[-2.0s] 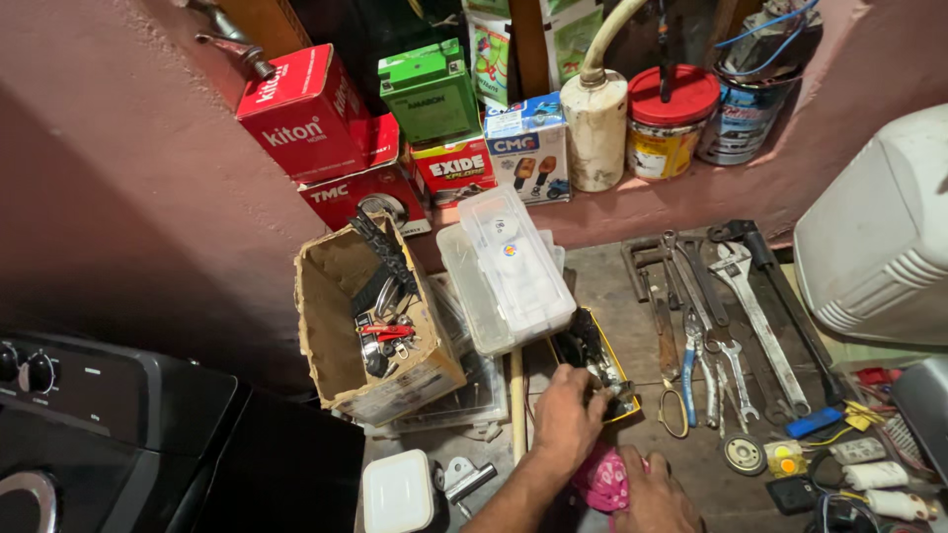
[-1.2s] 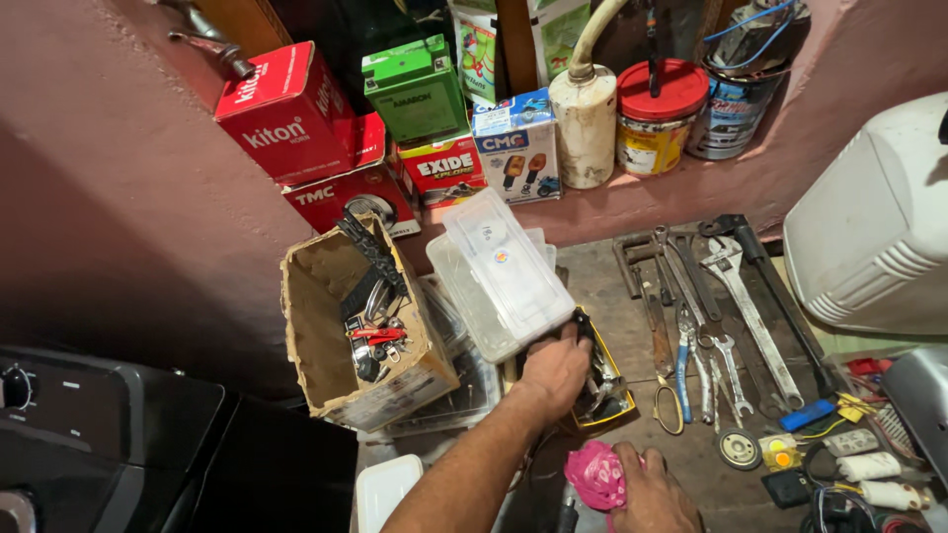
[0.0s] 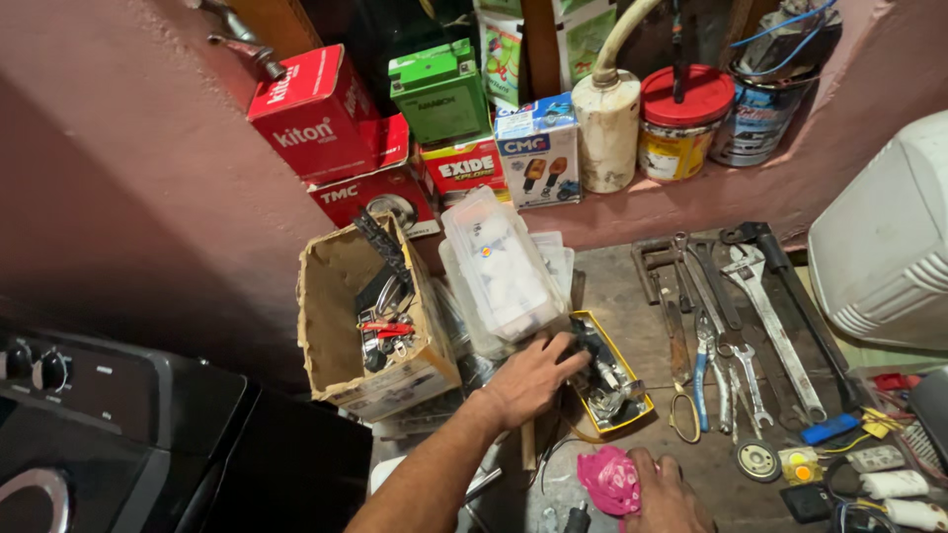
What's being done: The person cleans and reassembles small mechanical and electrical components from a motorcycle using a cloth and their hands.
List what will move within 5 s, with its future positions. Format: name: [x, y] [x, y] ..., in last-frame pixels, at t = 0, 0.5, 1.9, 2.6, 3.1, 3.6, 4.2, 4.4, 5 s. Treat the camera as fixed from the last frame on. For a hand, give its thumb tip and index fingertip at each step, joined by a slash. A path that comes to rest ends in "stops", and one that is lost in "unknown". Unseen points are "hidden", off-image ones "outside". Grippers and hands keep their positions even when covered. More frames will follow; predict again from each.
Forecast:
pink patterned cloth: [609, 480] [611, 477] [554, 432] [584, 452] [616, 453] [600, 489] [599, 489] [652, 472] [583, 471]
black round disc part: hidden hidden hidden [521, 438] [548, 449] [544, 470] [551, 456] [549, 448] [599, 447]
left hand: [554, 385]/[588, 353] [581, 390]/[599, 365] [537, 443]/[545, 408] [506, 401]/[523, 405] [532, 409]/[557, 405] [534, 431]/[562, 423] [533, 419]/[559, 423] [519, 411]/[543, 410] [630, 469]/[593, 407]
right hand: [633, 516]/[631, 454] [634, 517]/[635, 455] [554, 442]/[573, 385] [573, 453]/[574, 415] [612, 427]/[611, 409] [587, 488]/[586, 447] [603, 488]/[603, 457] [660, 460]/[682, 444] [652, 449]/[640, 432]

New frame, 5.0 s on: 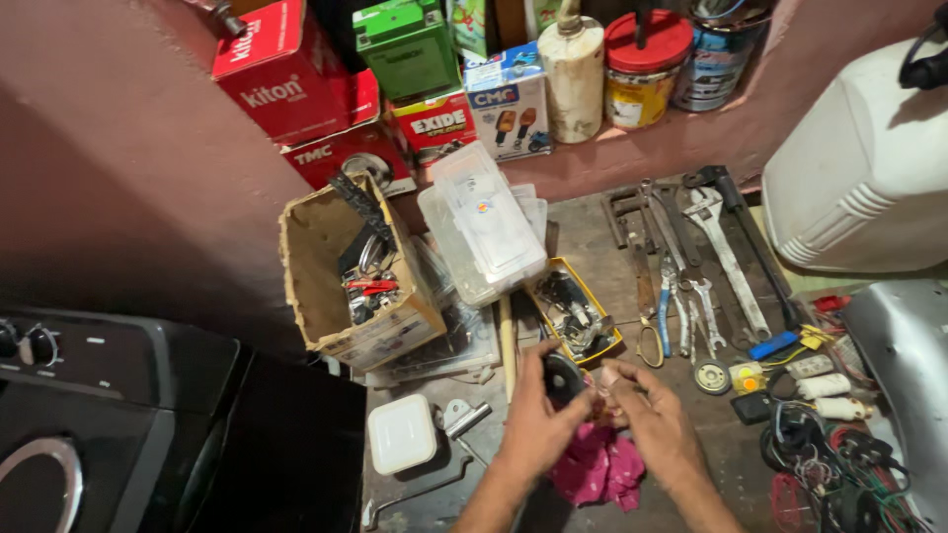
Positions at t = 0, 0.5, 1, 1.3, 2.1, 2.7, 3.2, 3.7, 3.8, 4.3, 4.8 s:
black round disc part: [563, 381] [662, 391] [672, 396] [677, 385] [679, 371] [674, 367] [683, 377] [696, 372] [698, 371] hidden hidden
round metal cap: [711, 378] [711, 378] [711, 378] [711, 378] hidden hidden [723, 364] [732, 353] [733, 346] [660, 371] [655, 378]
left hand: [590, 395]/[556, 344] [638, 420]/[622, 366] [631, 380]/[629, 374] [631, 376]/[626, 368] [636, 379]/[628, 361] [639, 380]/[628, 357] [634, 385]/[632, 368] [648, 378]/[638, 360] [651, 378]/[637, 359] [656, 395]/[631, 361] [651, 400]/[632, 363]
right hand: [611, 378]/[600, 366] [669, 394]/[670, 379] [675, 409]/[683, 386] [680, 392]/[695, 365] [671, 391]/[692, 360] [710, 372]/[713, 363] [733, 362]/[740, 352] [735, 351]/[754, 350] [736, 348]/[754, 347] [663, 368]/[672, 357] [663, 380]/[669, 353]

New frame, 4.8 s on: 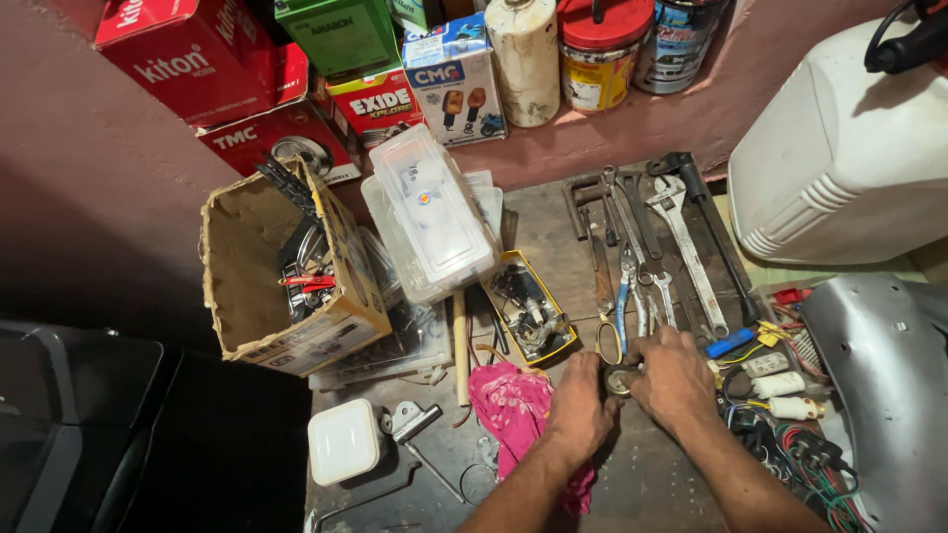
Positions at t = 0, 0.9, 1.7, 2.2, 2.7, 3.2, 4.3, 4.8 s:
pink patterned cloth: [515, 413] [515, 413] [515, 413] [515, 413] [515, 413] [504, 435] [545, 395] [492, 391]
white spark plug: hidden hidden [533, 309] [534, 307] [516, 334] [463, 351] [443, 360] [435, 344]
left hand: [616, 402]/[597, 363] [608, 393]/[586, 367] [523, 330]/[511, 325] [507, 319]/[504, 320] [507, 319]/[511, 319] [472, 360]/[471, 338] [436, 364]/[448, 340] [454, 354]/[459, 327]
right hand: [628, 381]/[636, 353] [617, 364]/[628, 350] [559, 338]/[556, 315] [533, 315]/[549, 311] [513, 355]/[531, 338] [516, 412]/[520, 374] [555, 353]/[560, 339] [474, 383]/[485, 338]

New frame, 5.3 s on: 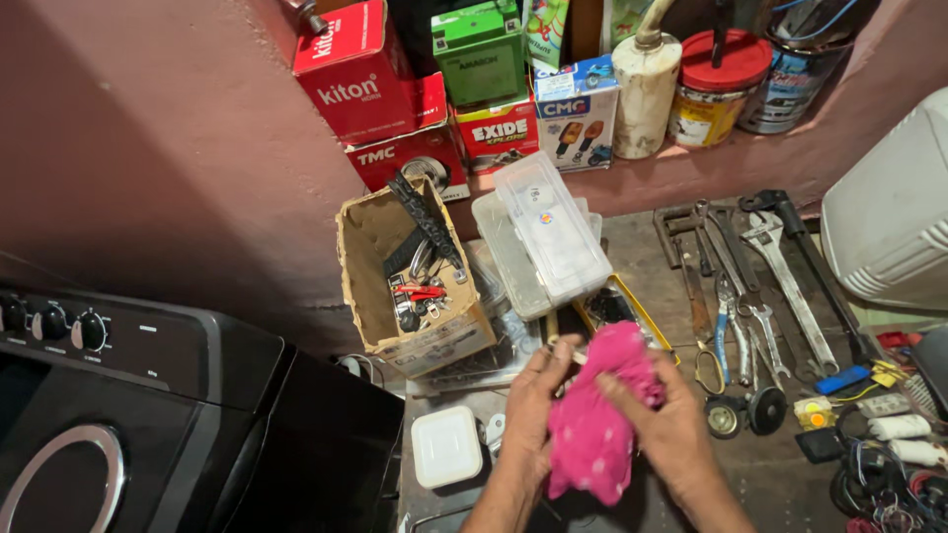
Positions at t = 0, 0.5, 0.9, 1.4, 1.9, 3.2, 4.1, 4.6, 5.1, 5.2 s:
pink patterned cloth: [600, 415] [576, 457] [544, 450] [544, 450] [544, 450] [544, 450] [544, 450] [567, 451] [548, 403] [555, 398]
white spark plug: [573, 354] [566, 370] [691, 431] [788, 460] [789, 459] hidden [794, 450] stops
black cylindrical part with metal tip: hidden hidden hidden hidden hidden hidden [614, 367] [530, 381] hidden hidden
left hand: [561, 349]/[578, 347] [558, 361]/[563, 340] [694, 417]/[680, 404] [794, 462]/[782, 462] [795, 464]/[775, 465] [614, 386]/[602, 372] [596, 366]/[609, 365] [543, 387]/[532, 369] [558, 405]/[565, 393] [568, 410]/[574, 399]
right hand: [606, 388]/[612, 362] [597, 431]/[612, 380] [690, 445]/[693, 430] [803, 483]/[804, 468] [797, 486]/[806, 491] [637, 345]/[623, 328] [603, 372]/[621, 362] [579, 443]/[575, 398] [563, 396]/[570, 344] [574, 385]/[578, 340]

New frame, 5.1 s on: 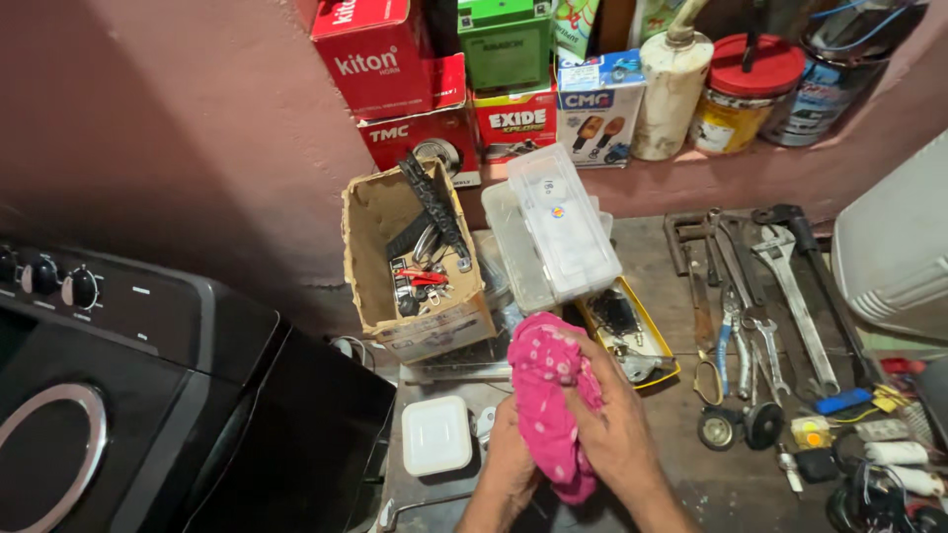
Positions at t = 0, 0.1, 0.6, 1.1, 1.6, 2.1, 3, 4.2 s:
pink patterned cloth: [552, 400] [560, 395] [571, 394] [568, 396] [573, 411] [541, 406] [541, 406] [524, 407]
black cylindrical part with metal tip: hidden hidden hidden hidden [530, 379] [656, 394] [808, 479] [791, 466]
left hand: [564, 402]/[573, 390] [575, 408]/[582, 397] [569, 384]/[573, 362] [525, 377]/[535, 368] [544, 385]/[534, 365] [657, 403]/[643, 383] [776, 476]/[781, 467] [615, 383]/[611, 373]
right hand: [570, 393]/[581, 341] [583, 383]/[590, 338] [591, 401]/[597, 358] [593, 402]/[602, 364] [581, 413]/[594, 364] [655, 421]/[672, 395] [791, 490]/[818, 483] [616, 446]/[624, 385]

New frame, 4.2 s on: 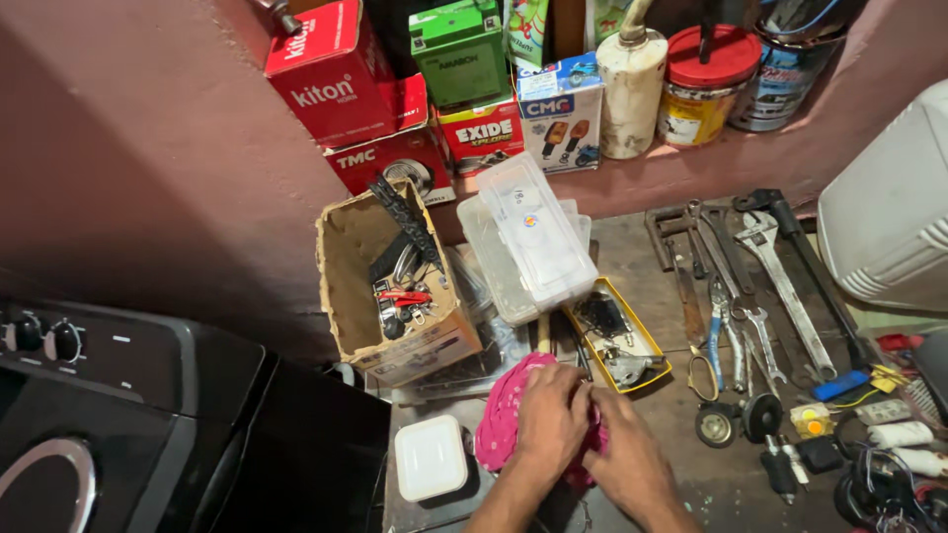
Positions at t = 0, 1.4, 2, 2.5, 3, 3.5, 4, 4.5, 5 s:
pink patterned cloth: [508, 415] [518, 418] [559, 418] [543, 367] [547, 358] [557, 368] [559, 348] [579, 330] [563, 332]
shiny metal bracket: [633, 367] [594, 342] [499, 391] hidden hidden hidden hidden hidden hidden
left hand: [586, 386]/[582, 375] [577, 331]/[584, 317] [474, 371]/[491, 362] [486, 348]/[519, 348] [490, 350]/[523, 346] [512, 347]/[517, 345] [523, 336]/[536, 335] [540, 314]/[549, 320] [521, 323]/[539, 328]
right hand: [591, 450]/[597, 386] [584, 439]/[591, 382] [553, 398]/[557, 371] [518, 398]/[520, 348] [535, 364]/[544, 333] [530, 360]/[537, 327] [547, 350]/[562, 315] [547, 330]/[559, 310] [546, 344]/[557, 316]

